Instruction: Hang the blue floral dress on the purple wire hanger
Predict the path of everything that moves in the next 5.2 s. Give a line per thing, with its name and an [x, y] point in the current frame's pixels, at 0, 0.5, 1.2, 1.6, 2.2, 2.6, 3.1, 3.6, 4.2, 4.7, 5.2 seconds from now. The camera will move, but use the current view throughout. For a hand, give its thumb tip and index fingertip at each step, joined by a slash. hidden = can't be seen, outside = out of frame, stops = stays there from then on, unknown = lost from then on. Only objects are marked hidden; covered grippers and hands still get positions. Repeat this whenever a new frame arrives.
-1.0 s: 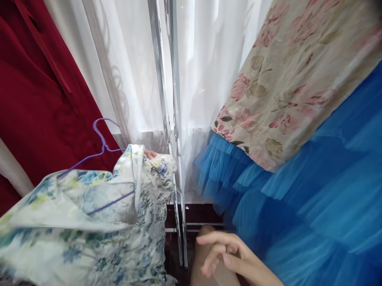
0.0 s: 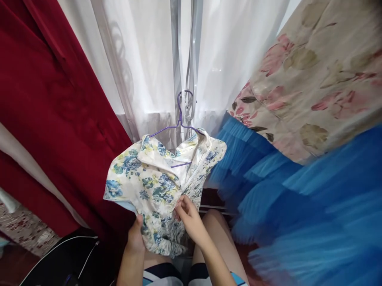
blue floral dress: [162, 189] [178, 181] [175, 188] [176, 198] [176, 196] [183, 184] [186, 239] [219, 209] [180, 191] [183, 181] [182, 183]
right hand: [176, 203]/[178, 209] [185, 219]/[192, 228] [177, 139]/[180, 147] [179, 152]/[184, 159] [179, 150]/[185, 157] [190, 180]/[197, 187] [193, 223]/[189, 212] [244, 143]/[240, 149] [203, 149]/[197, 153] [207, 147]/[201, 154] [246, 170]/[220, 163]

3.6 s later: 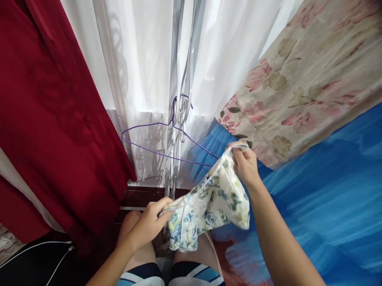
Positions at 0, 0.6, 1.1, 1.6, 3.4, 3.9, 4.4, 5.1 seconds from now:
blue floral dress: [203, 205] [169, 189] [172, 179] [171, 181] [158, 189] [162, 186] [165, 184] [182, 174]
purple wire hanger: [171, 141] [171, 141] [171, 141] [172, 134] [186, 124] [190, 140] stops
right hand: [229, 147]/[225, 153] [193, 150]/[187, 153] [197, 148]/[191, 154] [229, 171]/[207, 164] [217, 166]/[231, 137] [214, 189]/[212, 187] [171, 197]/[173, 205] [189, 187]/[189, 194]

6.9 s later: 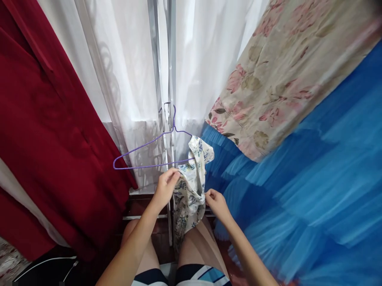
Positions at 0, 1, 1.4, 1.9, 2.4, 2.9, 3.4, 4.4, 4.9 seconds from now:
blue floral dress: [191, 191] [179, 230] [160, 197] [163, 189] [170, 198] [192, 194] [172, 189] [161, 197] [156, 201]
purple wire hanger: [167, 147] [167, 147] [167, 147] [167, 147] [182, 146] [170, 142] [166, 140] [160, 141] [157, 142]
left hand: [179, 174]/[181, 177] [148, 224]/[148, 227] [118, 166]/[125, 167] [115, 160]/[126, 159] [152, 149]/[156, 143] [138, 144]/[140, 140] [134, 148]/[134, 152] unknown

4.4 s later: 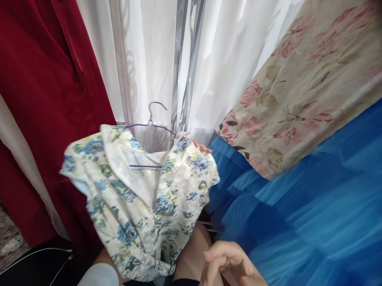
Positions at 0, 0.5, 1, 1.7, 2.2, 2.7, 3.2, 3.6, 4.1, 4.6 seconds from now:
blue floral dress: [167, 202] [161, 205] [161, 190] [165, 194] [170, 183] [169, 183] [171, 188] [172, 193] [179, 194] [175, 223]
right hand: [244, 284]/[203, 254] [182, 225]/[179, 235] [169, 205]/[169, 213] [176, 215]/[179, 225] [172, 201]/[173, 206] [171, 187]/[172, 193] [177, 160]/[177, 165] [175, 167]/[179, 173] [185, 191]/[187, 198] [180, 223]/[179, 209]

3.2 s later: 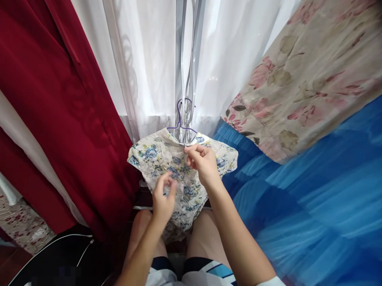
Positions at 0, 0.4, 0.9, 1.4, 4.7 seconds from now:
blue floral dress: [181, 176] [182, 181] [188, 182] [186, 209] [178, 183]
purple wire hanger: [180, 130] [180, 130] [180, 130] [180, 130] [193, 133]
left hand: [175, 182]/[173, 174] [180, 141]/[182, 143] [144, 158]/[145, 161] [191, 181]/[194, 183] [151, 192]/[156, 185]
right hand: [185, 149]/[186, 153] [183, 155]/[187, 161] [194, 179]/[196, 186] [191, 209]/[189, 196] [223, 162]/[224, 132]

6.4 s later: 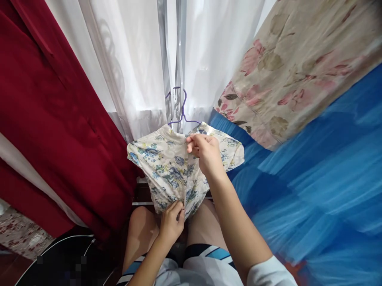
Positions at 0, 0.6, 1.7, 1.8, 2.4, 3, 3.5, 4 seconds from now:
blue floral dress: [181, 168] [185, 172] [196, 173] [198, 180] [195, 198] [171, 182] [191, 171] [183, 173]
left hand: [183, 210]/[184, 216] [171, 131]/[174, 134] [197, 168]/[203, 168] [191, 167]/[204, 172] [165, 191]/[156, 195] [152, 137]/[155, 134] [150, 129]/[147, 123] [138, 140]/[136, 142]
right hand: [191, 137]/[186, 142] [187, 150]/[188, 160] [187, 187]/[184, 184] [188, 188]/[186, 187] [210, 179]/[217, 184] [195, 154]/[197, 160] [225, 143]/[221, 148] [224, 141]/[217, 154]

